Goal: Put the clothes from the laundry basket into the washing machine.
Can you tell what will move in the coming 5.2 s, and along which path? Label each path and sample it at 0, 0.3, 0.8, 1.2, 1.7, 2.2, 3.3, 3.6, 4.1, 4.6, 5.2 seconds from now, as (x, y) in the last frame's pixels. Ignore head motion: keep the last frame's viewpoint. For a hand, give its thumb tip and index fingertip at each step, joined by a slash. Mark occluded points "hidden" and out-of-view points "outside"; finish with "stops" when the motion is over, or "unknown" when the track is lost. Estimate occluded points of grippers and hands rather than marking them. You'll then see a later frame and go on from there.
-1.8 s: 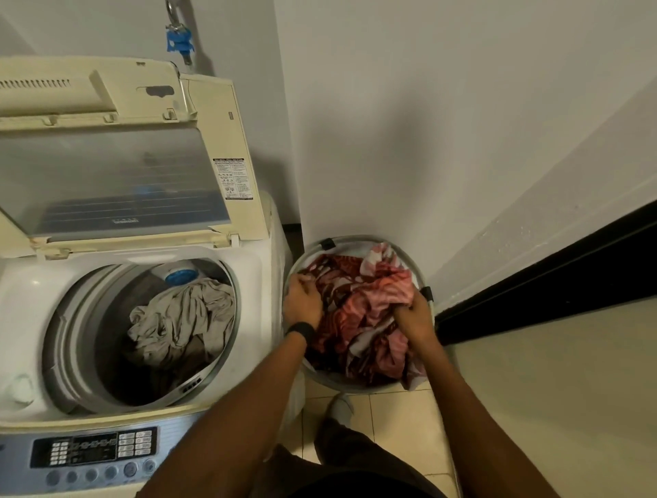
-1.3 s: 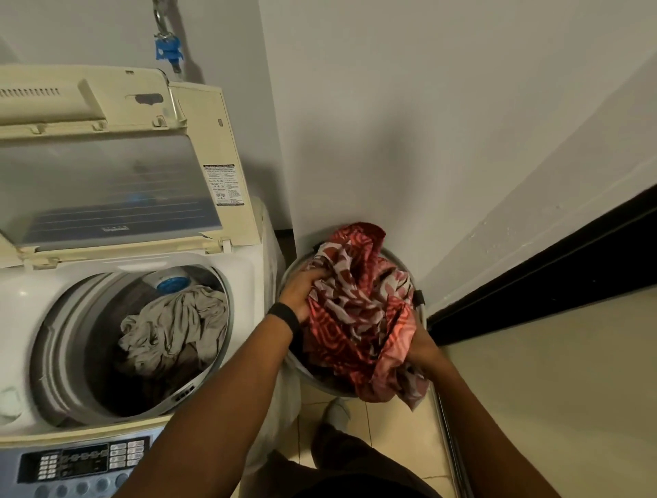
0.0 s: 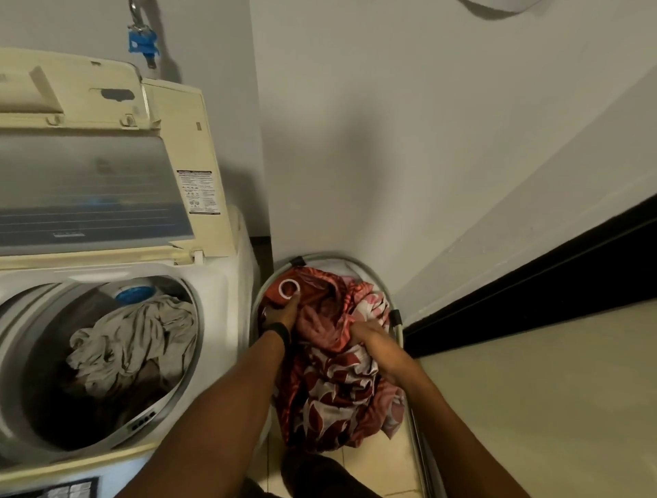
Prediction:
red patterned eyelet curtain: (331, 359) (333, 358) (328, 350) (333, 354) (321, 353) (321, 329) (318, 311) (323, 332) (323, 340) (321, 321) (325, 329)
left hand: (300, 290)/(277, 305) (291, 290)/(287, 288) (302, 236)/(299, 239) (302, 213)/(296, 219) (309, 192)/(305, 202) (297, 172)/(292, 170) (251, 146)/(263, 168) (311, 179)/(317, 188) (319, 185)/(310, 212) (272, 144)/(289, 158) (310, 216)/(308, 186)
right hand: (348, 335)/(358, 341) (358, 327)/(354, 337) (333, 291)/(344, 253) (337, 231)/(339, 238) (351, 229)/(331, 211) (334, 222)/(329, 231) (348, 184)/(367, 207) (333, 169)/(334, 209) (310, 212)/(311, 202) (315, 243)/(318, 245) (296, 202)/(321, 188)

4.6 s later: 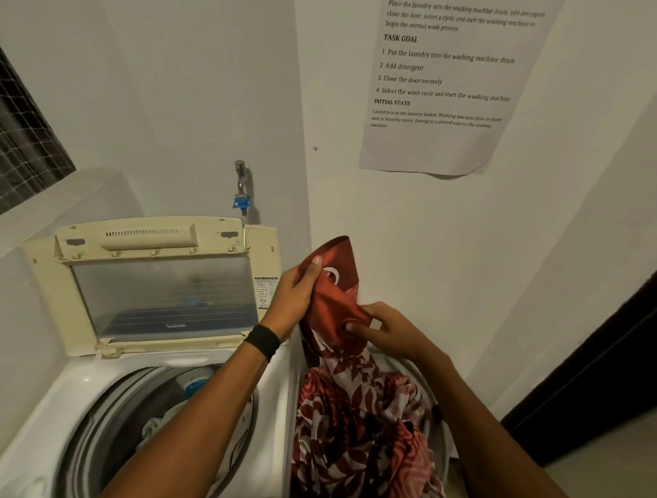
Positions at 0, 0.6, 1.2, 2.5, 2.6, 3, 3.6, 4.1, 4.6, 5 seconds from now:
red patterned eyelet curtain: (354, 390) (354, 388) (356, 374) (347, 387) (346, 387) (342, 393) (356, 395) stops
left hand: (318, 257)/(330, 264) (341, 298)/(342, 282) (312, 266)/(307, 261) (310, 270)/(332, 276) (311, 276)/(330, 283) (327, 272)/(332, 285) (325, 277)/(325, 283) (333, 286)/(330, 296) (332, 323)/(333, 311) (336, 314)/(335, 313)
right hand: (349, 325)/(352, 329) (332, 291)/(349, 281) (373, 283)/(409, 299) (333, 307)/(340, 293) (343, 302)/(347, 289) (323, 311)/(327, 291) (353, 321)/(353, 326) (326, 315)/(321, 313) (328, 305)/(338, 302) (339, 298)/(355, 306)

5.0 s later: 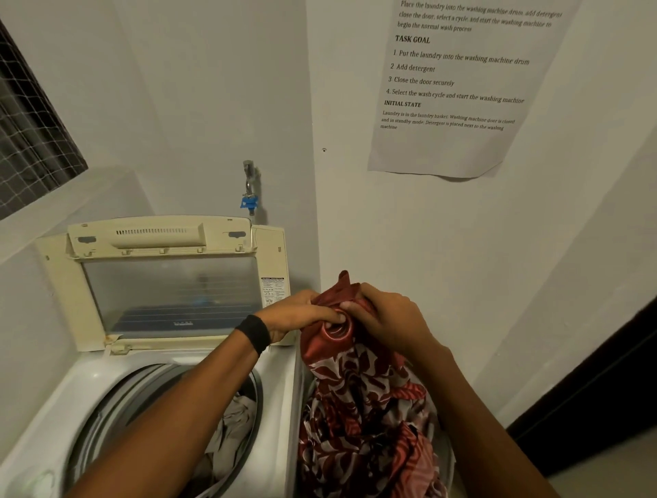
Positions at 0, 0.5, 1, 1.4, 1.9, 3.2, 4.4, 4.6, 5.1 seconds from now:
red patterned eyelet curtain: (364, 395) (368, 387) (348, 400) (361, 390) (359, 382) (351, 392) (367, 366) (377, 368) (364, 385)
left hand: (342, 316)/(341, 315) (333, 282)/(326, 287) (344, 298)/(333, 303) (324, 294)/(316, 289) (321, 303)/(316, 296) (352, 294)/(341, 294) (316, 277)/(292, 259) (350, 285)/(329, 259) (359, 307)/(338, 263)
right hand: (345, 300)/(361, 309) (349, 291)/(358, 290) (330, 314)/(329, 307) (364, 351)/(361, 351) (345, 325)/(335, 322) (354, 293)/(353, 305) (386, 333)/(391, 288) (362, 291)/(359, 259) (373, 319)/(363, 267)

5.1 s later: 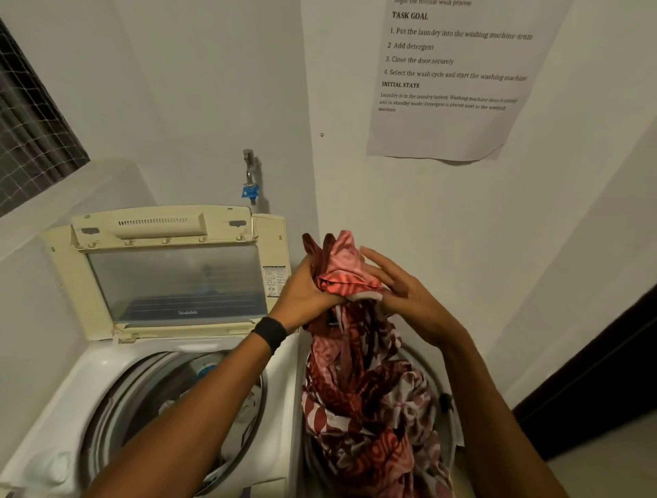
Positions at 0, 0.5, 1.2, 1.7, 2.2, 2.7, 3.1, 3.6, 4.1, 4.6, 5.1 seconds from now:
red patterned eyelet curtain: (364, 370) (354, 347) (368, 354) (369, 346) (378, 352) (371, 324) (385, 325) (356, 326) (365, 322) (385, 306) (363, 309)
left hand: (359, 293)/(338, 250) (320, 255)/(293, 230) (364, 301)/(352, 257) (337, 267)/(302, 244) (353, 321)/(358, 286) (346, 274)/(331, 257) (353, 284)/(318, 263) (364, 302)/(352, 276) (345, 277)/(350, 282) (335, 261)/(322, 266) (362, 295)/(357, 271)
right hand: (373, 305)/(363, 253) (372, 324)/(373, 308) (355, 257)/(351, 266) (390, 328)/(385, 320) (359, 272)/(367, 263) (367, 319)/(387, 275) (394, 261)/(388, 244) (347, 263)/(357, 250) (373, 311)/(425, 258) (417, 299)/(429, 255) (383, 235)/(375, 236)

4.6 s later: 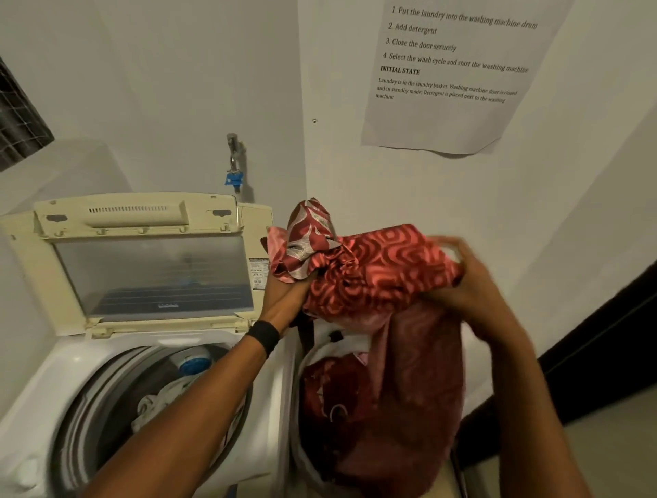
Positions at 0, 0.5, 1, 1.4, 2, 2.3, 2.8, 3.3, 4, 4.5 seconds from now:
red patterned eyelet curtain: (380, 303) (359, 307) (354, 293) (352, 293) (323, 293) (238, 308) (172, 375) (186, 416) (159, 413) (159, 413)
red patterned eyelet curtain: (328, 400) (328, 400) (328, 400) (328, 400) (328, 400) (328, 400) (328, 400) (328, 400) (328, 400) (349, 382)
left hand: (326, 255)/(312, 259) (356, 291)/(348, 265) (342, 261)/(327, 258) (327, 255)/(317, 255) (319, 282)/(310, 280) (211, 301)/(190, 289) (135, 373)/(119, 350) (149, 393)/(153, 378) (301, 353)/(306, 347) (325, 391)/(330, 390)
right hand: (411, 295)/(423, 249) (377, 229)/(369, 230) (363, 258)/(381, 229) (368, 362)/(377, 336) (318, 265)/(333, 236) (200, 281)/(237, 240) (116, 347)/(144, 307) (164, 412)/(183, 397) (317, 345)/(316, 343) (347, 429)/(339, 411)

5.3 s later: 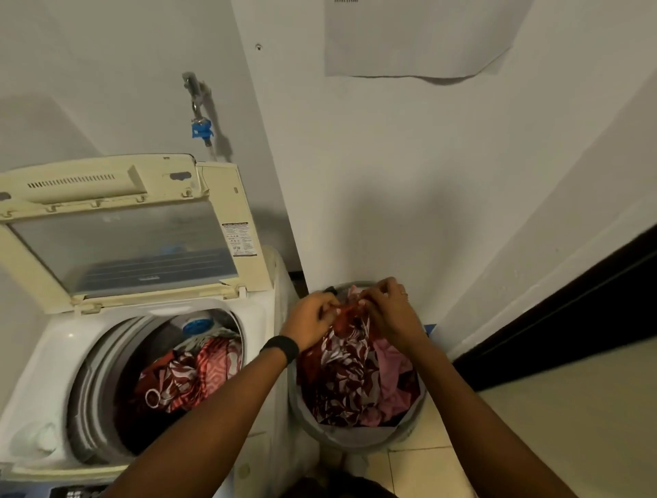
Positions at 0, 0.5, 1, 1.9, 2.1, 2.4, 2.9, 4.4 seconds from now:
red patterned eyelet curtain: (347, 365) (336, 354) (321, 363) (314, 375) (310, 359) (298, 364) (316, 347) (310, 359)
left hand: (336, 310)/(340, 309) (312, 264)/(309, 272) (321, 285)/(312, 286) (353, 281)/(346, 288) (327, 265)/(320, 280) (341, 286)/(344, 286) (301, 272)/(296, 281) (337, 290)/(333, 294)
right hand: (363, 300)/(363, 296) (356, 315)/(360, 301) (376, 316)/(372, 308) (342, 315)/(355, 279) (353, 305)/(371, 281) (314, 304)/(340, 275) (335, 292)/(379, 283) (344, 281)/(348, 280)

